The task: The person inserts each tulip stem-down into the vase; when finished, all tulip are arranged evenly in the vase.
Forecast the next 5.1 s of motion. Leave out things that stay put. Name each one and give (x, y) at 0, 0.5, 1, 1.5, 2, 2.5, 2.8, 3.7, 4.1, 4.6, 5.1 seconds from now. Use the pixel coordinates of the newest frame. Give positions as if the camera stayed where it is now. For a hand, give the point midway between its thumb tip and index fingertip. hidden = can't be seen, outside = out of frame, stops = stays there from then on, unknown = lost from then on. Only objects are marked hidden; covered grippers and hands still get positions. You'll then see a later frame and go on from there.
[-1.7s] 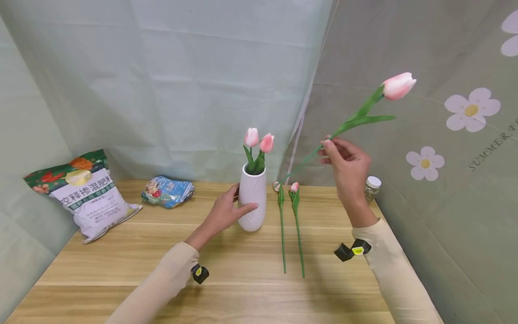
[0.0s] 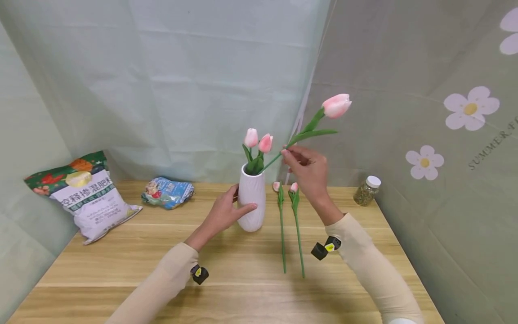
pale pink tulip with green stem: (303, 135) (288, 148) (269, 155) (250, 157) stops
right hand: (274, 152) (261, 165) (253, 173) (248, 175) (261, 177) (280, 190) (286, 198) (291, 216) (290, 218) (288, 220) (287, 221)

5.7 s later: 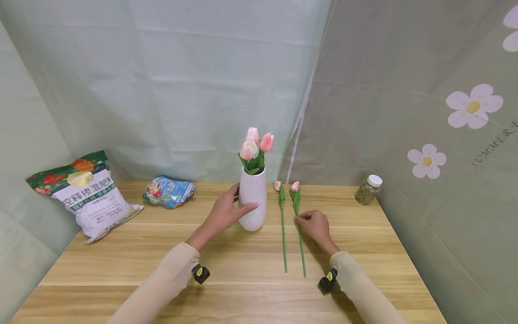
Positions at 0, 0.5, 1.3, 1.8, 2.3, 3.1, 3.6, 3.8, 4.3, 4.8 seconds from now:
pink tulip with green stem: (299, 222) (301, 222) (309, 213) (311, 203) (313, 191) (315, 167) (317, 154) (320, 146) (330, 133) (338, 118)
right hand: (288, 220) (292, 219) (299, 209) (301, 200) (304, 194) (304, 176) (306, 165) (308, 159) (312, 148) (316, 133)

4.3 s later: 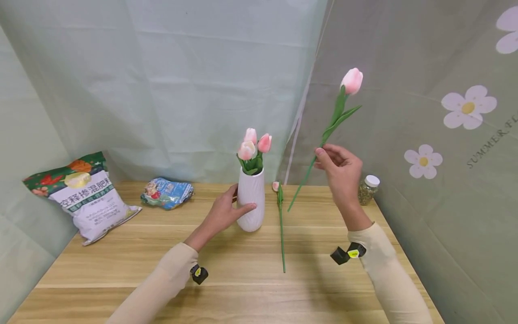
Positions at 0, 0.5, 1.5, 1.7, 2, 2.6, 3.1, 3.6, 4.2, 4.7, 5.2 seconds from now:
pink tulip with green stem: (327, 133) (335, 118) (331, 113) (325, 114) (309, 125) (292, 138) (282, 146) (258, 154) stops
right hand: (310, 148) (314, 134) (303, 125) (297, 129) (283, 143) (267, 157) (257, 168) (252, 172) (251, 175) (266, 187) (273, 202)

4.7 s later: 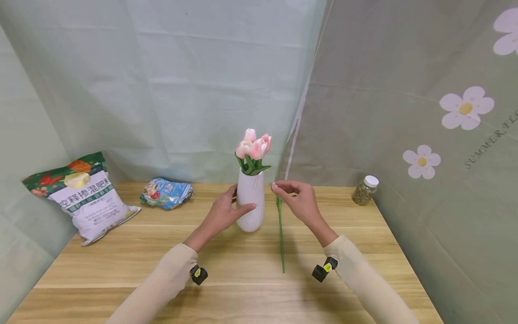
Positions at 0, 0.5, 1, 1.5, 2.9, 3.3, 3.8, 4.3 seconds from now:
right hand: (265, 187) (272, 202) (276, 209) (272, 213) (269, 216) (270, 217) (273, 217) (276, 213)

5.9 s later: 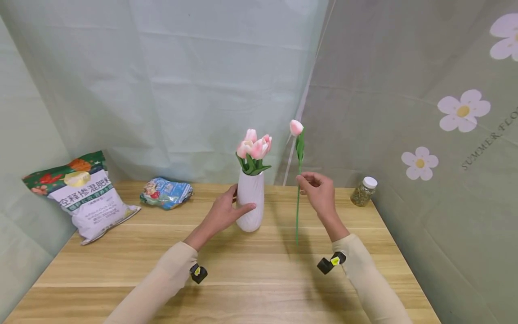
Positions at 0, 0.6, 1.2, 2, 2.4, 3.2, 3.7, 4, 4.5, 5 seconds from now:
pink tulip with green stem: (299, 170) (313, 147) (330, 127) (339, 114) (335, 115) (306, 124) (287, 144) (280, 148) (271, 153) (270, 156)
right hand: (289, 177) (300, 160) (309, 143) (314, 124) (307, 125) (280, 140) (263, 160) (259, 164) (260, 165) (256, 169)

